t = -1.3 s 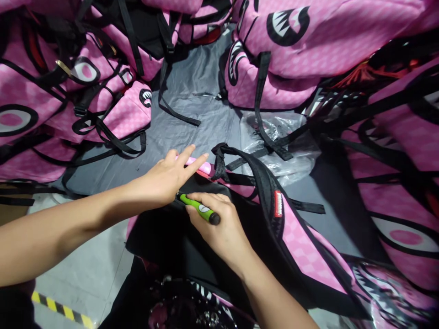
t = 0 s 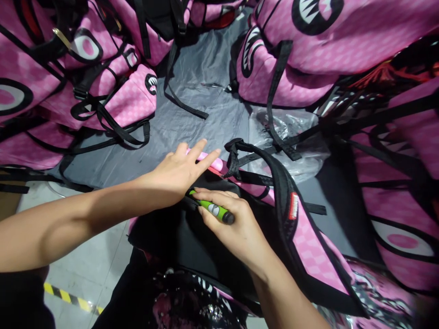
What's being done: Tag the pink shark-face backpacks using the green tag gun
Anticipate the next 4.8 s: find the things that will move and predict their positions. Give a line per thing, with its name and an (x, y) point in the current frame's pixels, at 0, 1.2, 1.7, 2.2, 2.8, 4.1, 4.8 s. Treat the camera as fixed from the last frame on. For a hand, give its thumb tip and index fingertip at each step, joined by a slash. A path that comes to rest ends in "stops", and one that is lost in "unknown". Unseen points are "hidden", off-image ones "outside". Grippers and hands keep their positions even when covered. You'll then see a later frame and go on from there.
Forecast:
green pen-shaped tag gun: (213, 207) (211, 208) (212, 206) (214, 209) outside (367, 221) (209, 197)
pink shark-face backpack: (230, 239) (225, 238) (225, 236) (226, 238) (208, 230) (229, 243) (205, 242)
left hand: (189, 176)/(217, 152) (188, 176)/(216, 152) (188, 175)/(216, 152) (188, 175)/(216, 152) (182, 174)/(216, 151) (184, 179)/(216, 147) (170, 202)/(166, 164)
right hand: (205, 208)/(195, 198) (203, 206)/(196, 197) (200, 205)/(194, 194) (202, 206)/(196, 196) (349, 217)/(329, 202) (320, 202)/(307, 202) (216, 203)/(201, 199)

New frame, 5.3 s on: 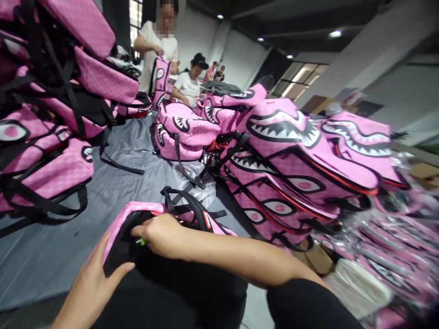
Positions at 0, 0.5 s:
green pen-shaped tag gun: (141, 242) (126, 241)

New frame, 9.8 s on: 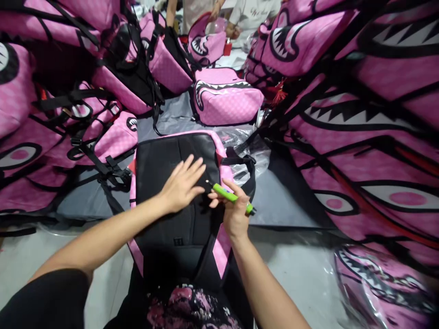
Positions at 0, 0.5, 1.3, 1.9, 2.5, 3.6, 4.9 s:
green pen-shaped tag gun: (231, 197) (247, 200) (243, 190) (235, 187) (232, 188) (235, 187) (237, 188)
pink shark-face backpack: (177, 201) (178, 195) (177, 188) (174, 187) (173, 186) (172, 186) (181, 194)
left hand: (200, 188)/(202, 169) (213, 186)/(214, 177) (210, 163)/(201, 151) (208, 188)/(203, 180) (208, 188)/(203, 181) (209, 186)/(203, 180) (210, 190)/(206, 179)
right hand: (246, 195)/(224, 182) (229, 189)/(232, 188) (227, 180)/(228, 186) (219, 181)/(221, 186) (217, 180)/(220, 186) (219, 182)/(220, 186) (219, 184)/(221, 188)

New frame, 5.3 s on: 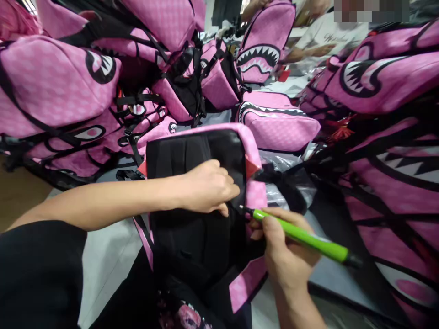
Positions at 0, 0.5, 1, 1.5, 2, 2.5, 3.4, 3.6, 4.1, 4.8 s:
green pen-shaped tag gun: (302, 237) (289, 260) (238, 263) (250, 233) (246, 224) (242, 220) stops
pink shark-face backpack: (198, 206) (227, 281) (217, 265) (219, 248) (214, 235) (211, 231) (214, 232) stops
left hand: (230, 211)/(224, 194) (227, 220)/(230, 216) (221, 204)/(250, 176) (226, 201)/(251, 182) (226, 195)/(248, 177) (224, 194)/(246, 178) (225, 192)/(244, 177) (224, 192)/(247, 179) (224, 193)/(246, 177) (226, 194)/(243, 177)
right hand: (264, 214)/(265, 211) (250, 236)/(254, 216) (225, 242)/(222, 231) (236, 226)/(232, 218) (231, 221)/(226, 212) (230, 217)/(225, 210) (230, 211)/(228, 211) stops

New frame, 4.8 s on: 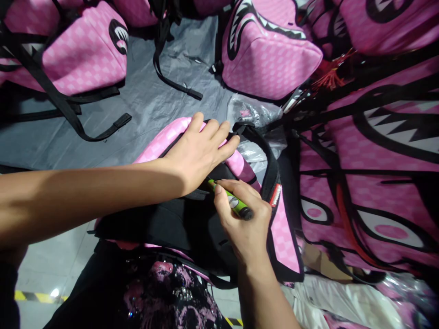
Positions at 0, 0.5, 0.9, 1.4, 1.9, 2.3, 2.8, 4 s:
green pen-shaped tag gun: (231, 200) (212, 219) (230, 211) (202, 198) (199, 192) (198, 192) (197, 190) (248, 154)
pink shark-face backpack: (195, 210) (208, 227) (212, 228) (209, 228) (201, 221) (202, 219) (200, 218) (195, 208)
left hand: (209, 161)/(235, 136) (177, 184)/(232, 133) (173, 164)/(224, 132) (163, 163)/(213, 114) (169, 157)/(208, 118) (168, 155)/(207, 118) (167, 154)/(208, 118) (167, 151)/(202, 117)
right hand: (216, 186)/(213, 185) (199, 208)/(196, 209) (221, 201)/(213, 194) (190, 196)/(188, 187) (188, 187)/(186, 179) (186, 186)/(184, 176) (186, 185)/(183, 177) (239, 158)/(247, 149)

